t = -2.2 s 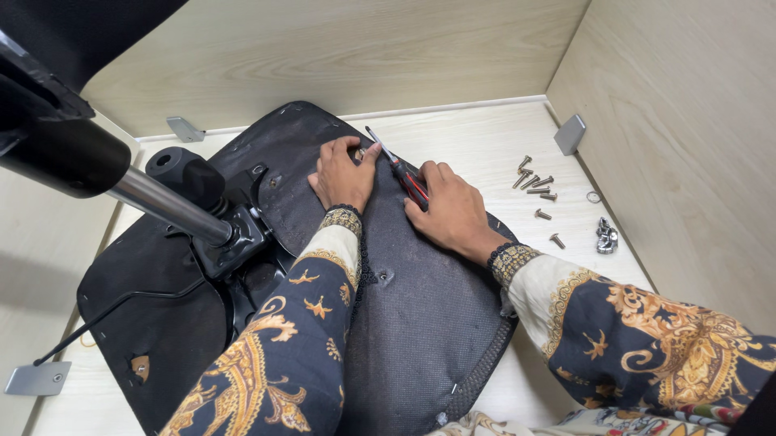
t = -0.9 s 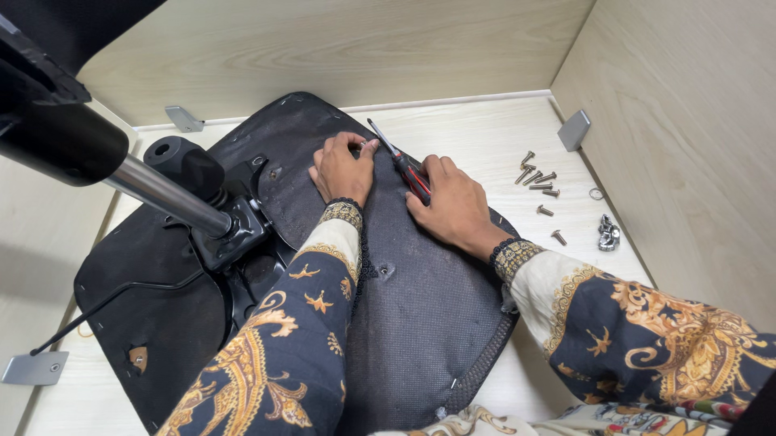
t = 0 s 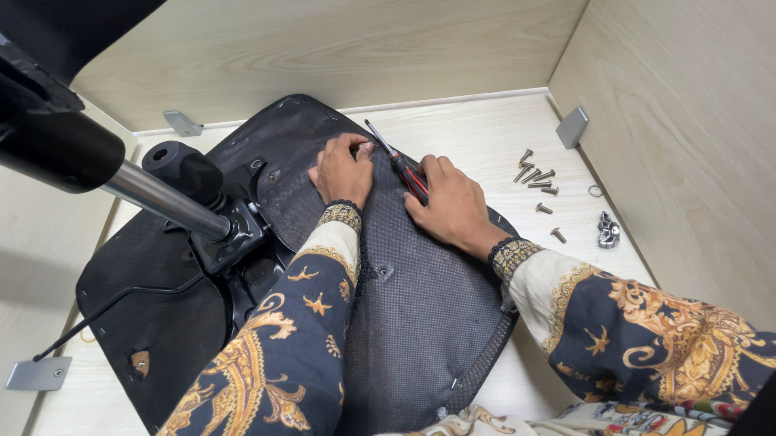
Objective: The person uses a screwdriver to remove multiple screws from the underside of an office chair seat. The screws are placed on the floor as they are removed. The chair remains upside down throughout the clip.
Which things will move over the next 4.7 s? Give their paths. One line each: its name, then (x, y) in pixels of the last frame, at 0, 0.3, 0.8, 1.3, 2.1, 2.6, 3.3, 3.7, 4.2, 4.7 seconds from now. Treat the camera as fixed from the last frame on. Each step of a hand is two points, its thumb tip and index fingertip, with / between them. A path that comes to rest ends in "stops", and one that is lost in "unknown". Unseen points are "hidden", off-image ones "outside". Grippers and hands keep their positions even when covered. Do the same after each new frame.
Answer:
red and black screwdriver: (404, 170) (404, 169) (405, 170) (406, 171) (404, 171) (403, 171) (404, 172) (415, 135) stops
metal screw: (360, 148) (361, 146) (364, 146) (361, 147) (361, 147) (357, 142) (363, 151) (454, 129) (573, 125) (592, 116)
left hand: (370, 148)/(365, 146) (371, 143)/(359, 147) (370, 149)/(366, 143) (375, 148)/(363, 132) (369, 150)/(362, 138) (367, 141)/(350, 143) (358, 139)/(356, 136) (442, 121)/(434, 117) (538, 144)/(541, 138) (566, 162)/(559, 147)
right hand: (409, 198)/(427, 175) (410, 198)/(427, 175) (409, 197)/(426, 173) (409, 198)/(427, 175) (409, 200)/(426, 175) (409, 199)/(426, 176) (404, 194)/(425, 165) (469, 122)/(463, 132) (551, 154)/(549, 146) (569, 162)/(570, 154)

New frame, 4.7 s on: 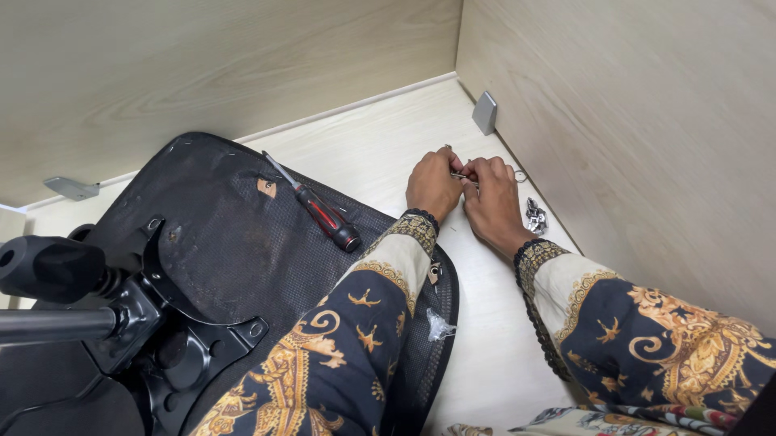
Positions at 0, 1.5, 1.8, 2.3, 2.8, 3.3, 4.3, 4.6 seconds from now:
red and black screwdriver: (315, 206) (283, 206) (297, 226) (330, 178) (316, 172) (310, 179) (313, 192) (309, 191)
metal screw: (461, 176) (406, 234) stops
left hand: (465, 182)/(455, 168) (280, 253)/(263, 232) (295, 248)/(271, 222) (339, 235)/(307, 206) (321, 237)/(287, 213) (319, 238)/(291, 221) (318, 238)/(276, 216) (319, 239)/(278, 217)
right hand: (466, 183)/(467, 175) (288, 270)/(285, 228) (299, 255)/(312, 227) (303, 203)/(323, 177) (282, 201)/(302, 168) (276, 203)/(300, 170) (281, 203)/(311, 175) (279, 207)/(302, 174)

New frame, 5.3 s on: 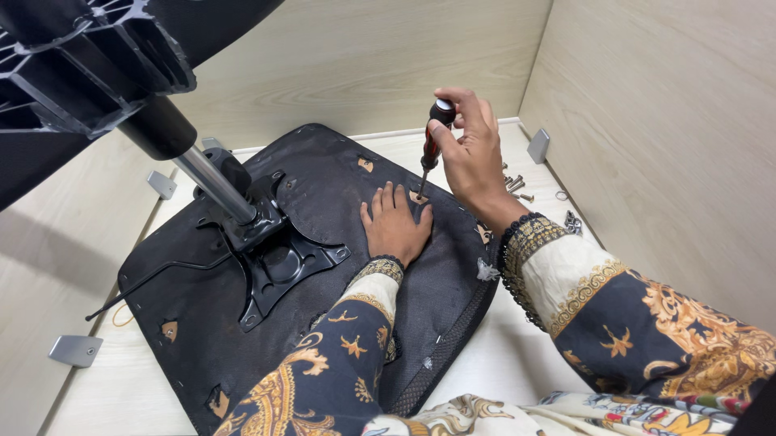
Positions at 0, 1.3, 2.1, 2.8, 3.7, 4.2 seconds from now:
red and black screwdriver: (432, 145) (421, 147) (426, 142) (423, 148) (410, 149) (418, 145)
right hand: (435, 124)/(441, 96) (429, 115)/(420, 98) (426, 107)/(427, 89) (415, 122)/(428, 110) (400, 122)/(390, 114) (410, 120)/(401, 105)

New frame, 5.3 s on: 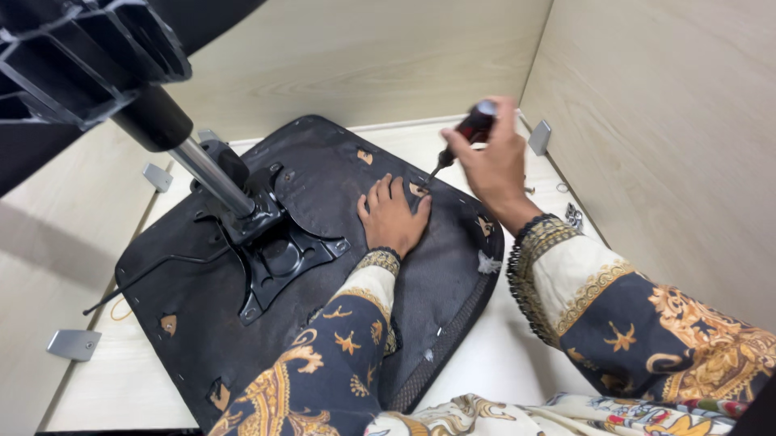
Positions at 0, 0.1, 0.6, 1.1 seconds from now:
red and black screwdriver: (457, 143) (487, 156) (498, 202) (505, 227)
left hand: (427, 198)/(397, 177) (426, 200)/(397, 179) (424, 207)/(402, 184) (391, 240)/(384, 220)
right hand: (445, 129)/(478, 106) (488, 135)/(528, 134) (503, 221)/(515, 211) (442, 198)/(443, 194)

